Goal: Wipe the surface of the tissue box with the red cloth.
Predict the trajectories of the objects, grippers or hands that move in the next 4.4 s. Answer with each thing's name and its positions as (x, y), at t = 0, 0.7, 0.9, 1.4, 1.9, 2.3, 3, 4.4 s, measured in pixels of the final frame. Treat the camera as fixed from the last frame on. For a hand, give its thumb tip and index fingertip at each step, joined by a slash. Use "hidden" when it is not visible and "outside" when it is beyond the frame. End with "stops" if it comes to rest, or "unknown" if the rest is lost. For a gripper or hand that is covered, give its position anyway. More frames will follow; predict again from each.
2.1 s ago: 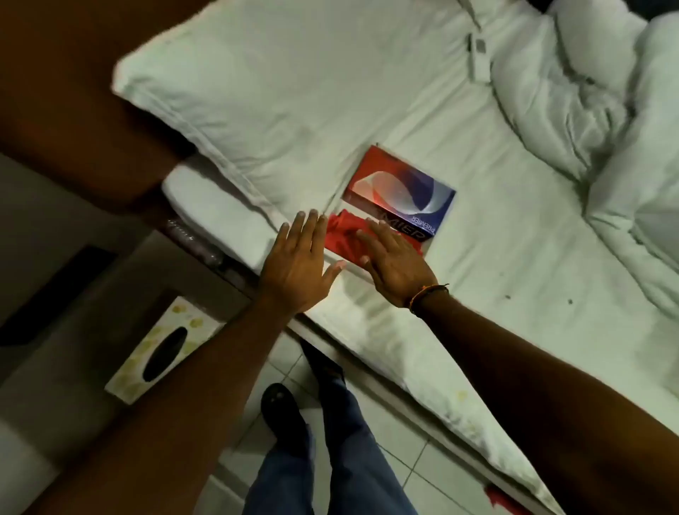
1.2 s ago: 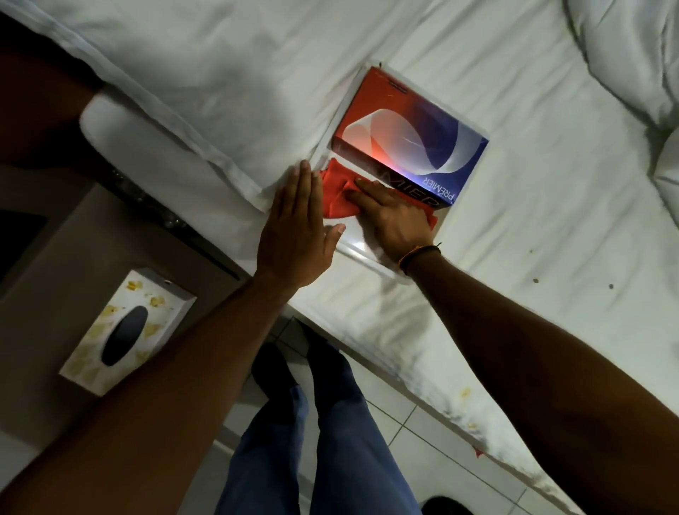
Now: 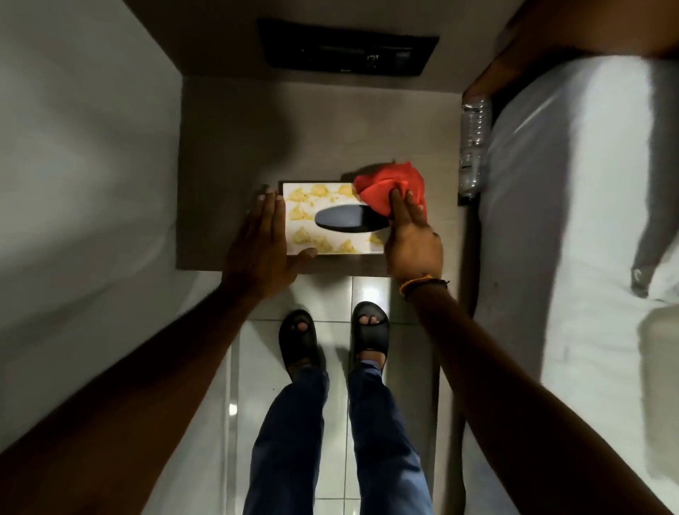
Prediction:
red cloth: (390, 191) (388, 190) (388, 190) (356, 189) (401, 188) (378, 187) (415, 188) (349, 185)
left hand: (315, 247)/(275, 200) (319, 261)/(293, 175) (320, 260)/(294, 175) (323, 257)/(294, 179) (320, 262)/(296, 176) (323, 260)/(296, 177) (320, 264)/(296, 178) (323, 259)/(296, 177)
right hand: (394, 228)/(397, 186) (374, 224)/(391, 191) (375, 223)/(391, 191) (331, 220)/(351, 190) (390, 222)/(403, 192) (358, 223)/(376, 193) (393, 222)/(417, 198) (330, 215)/(353, 186)

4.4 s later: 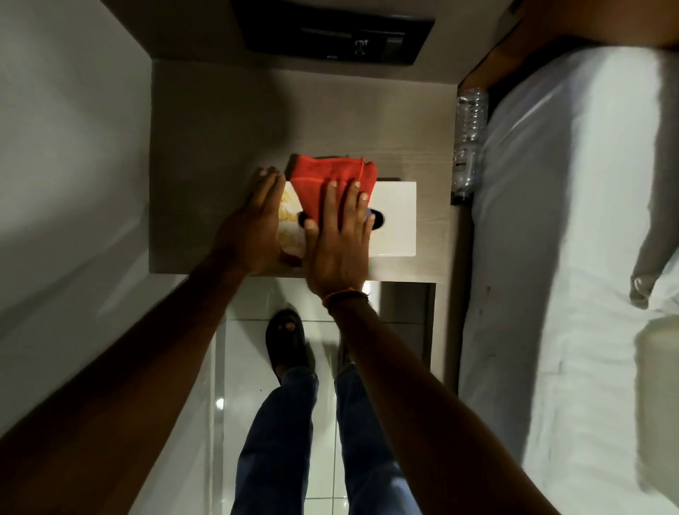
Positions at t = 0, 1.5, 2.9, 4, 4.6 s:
red cloth: (333, 187) (345, 186) (294, 188) (346, 185) (343, 185)
left hand: (307, 264)/(277, 177) (374, 223)/(358, 186) (306, 225)/(300, 181) (374, 222)/(354, 186) (303, 223)/(281, 186)
right hand: (313, 218)/(339, 186) (379, 223)/(391, 189) (379, 222)/(391, 189) (380, 222)/(388, 188) (306, 223)/(325, 186)

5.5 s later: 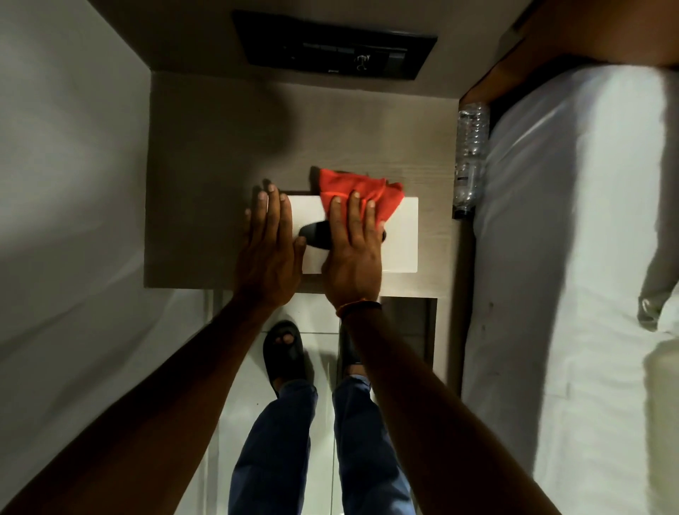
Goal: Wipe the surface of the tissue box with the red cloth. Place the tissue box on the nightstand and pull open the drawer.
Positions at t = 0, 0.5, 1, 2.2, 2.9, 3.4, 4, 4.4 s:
red cloth: (360, 198) (391, 200) (466, 206) outside outside stops
left hand: (298, 234)/(279, 197) (298, 233)/(279, 196) (366, 246)/(347, 198) outside (425, 254)/(388, 203) (280, 241)/(255, 219) (281, 234)/(277, 245) (285, 237)/(281, 245)
right hand: (338, 240)/(345, 198) (386, 243)/(384, 205) (449, 262)/(462, 202) outside (573, 271)/(546, 241) (410, 238)/(411, 236) (405, 235)/(402, 240) (406, 235)/(404, 235)

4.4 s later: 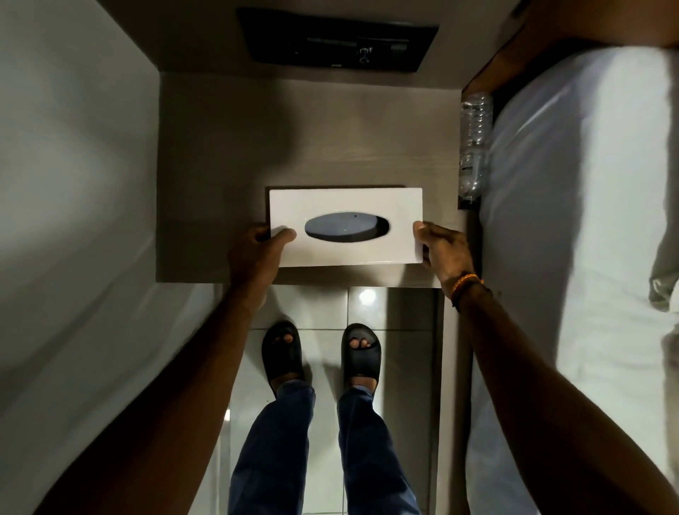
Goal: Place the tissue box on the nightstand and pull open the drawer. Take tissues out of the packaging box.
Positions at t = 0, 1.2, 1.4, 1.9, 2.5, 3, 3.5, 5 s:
white tissue box lid with oval slot: (346, 226) (349, 229) (349, 230) (350, 229) (348, 150) (347, 144) stops
left hand: (293, 228)/(289, 236) (293, 223)/(281, 232) (293, 224)/(282, 231) (295, 225)/(287, 228) (275, 147)/(271, 157) (279, 150)/(278, 164) (380, 148)/(361, 134) outside
right hand: (413, 223)/(410, 224) (407, 233)/(408, 237) (405, 237)/(407, 237) (412, 237)/(411, 232) (418, 156)/(423, 164) (407, 156)/(406, 153) (498, 164)/(485, 181) outside

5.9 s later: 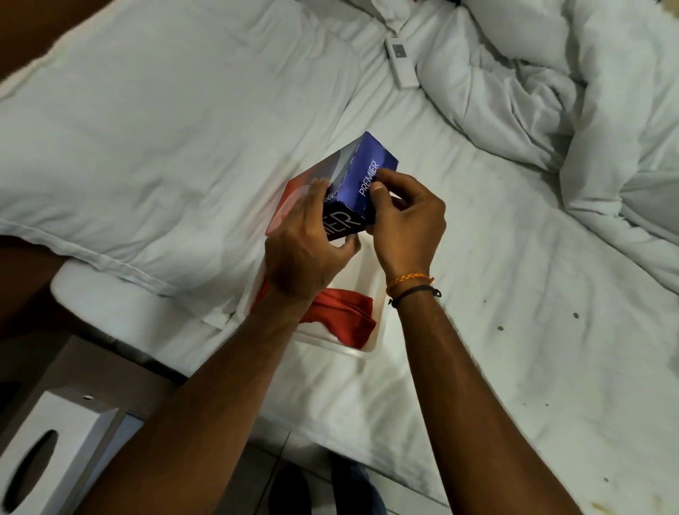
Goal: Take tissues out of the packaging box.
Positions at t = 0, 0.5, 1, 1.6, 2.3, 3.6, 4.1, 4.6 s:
red and blue Premier tissue carton: (331, 191) (337, 198) (327, 191) (316, 198) (304, 201) (307, 204) stops
stack of white tissues: hidden hidden hidden (313, 177) (313, 177) (313, 189) (310, 192) (317, 197)
left hand: (357, 226)/(319, 184) (366, 229)/(321, 175) (354, 221)/(310, 169) (271, 175)/(274, 143) (280, 223)/(293, 213) (318, 223)/(308, 221) (320, 224)/(312, 220) (324, 227)/(318, 223)
right hand: (378, 188)/(375, 174) (351, 177)/(366, 170) (343, 170)/(353, 165) (382, 199)/(366, 179) (340, 192)/(333, 174) (337, 167)/(342, 158) (332, 174)/(336, 166) (342, 190)/(333, 170)

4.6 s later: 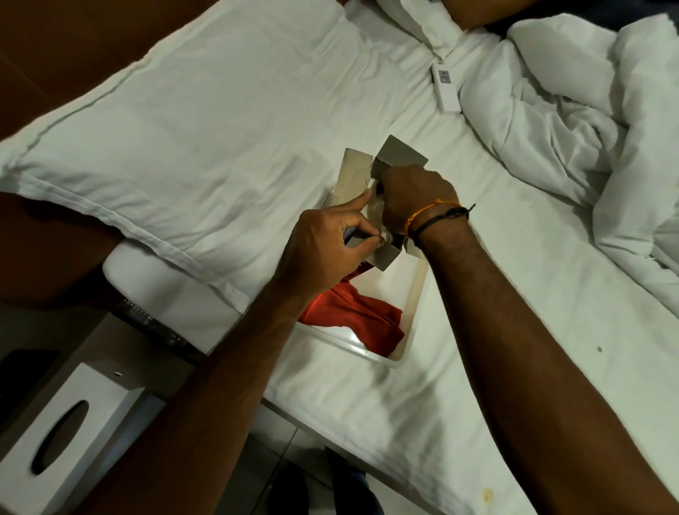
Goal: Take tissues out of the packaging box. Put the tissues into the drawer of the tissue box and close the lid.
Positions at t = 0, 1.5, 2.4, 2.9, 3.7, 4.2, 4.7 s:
red and blue Premier tissue carton: (366, 218) (382, 222) (400, 231) (410, 269) (243, 330) hidden hidden
stack of white tissues: (376, 210) (410, 202) (578, 193) (396, 206) outside outside outside
left hand: (377, 238)/(371, 233) (398, 247)/(390, 240) (440, 283)/(450, 261) (362, 249)/(361, 233) outside outside outside
right hand: (392, 204)/(383, 185) (394, 181)/(424, 183) (622, 165)/(618, 175) (448, 187)/(432, 188) (67, 456)/(100, 426) (94, 507)/(88, 475) (132, 492)/(108, 490)

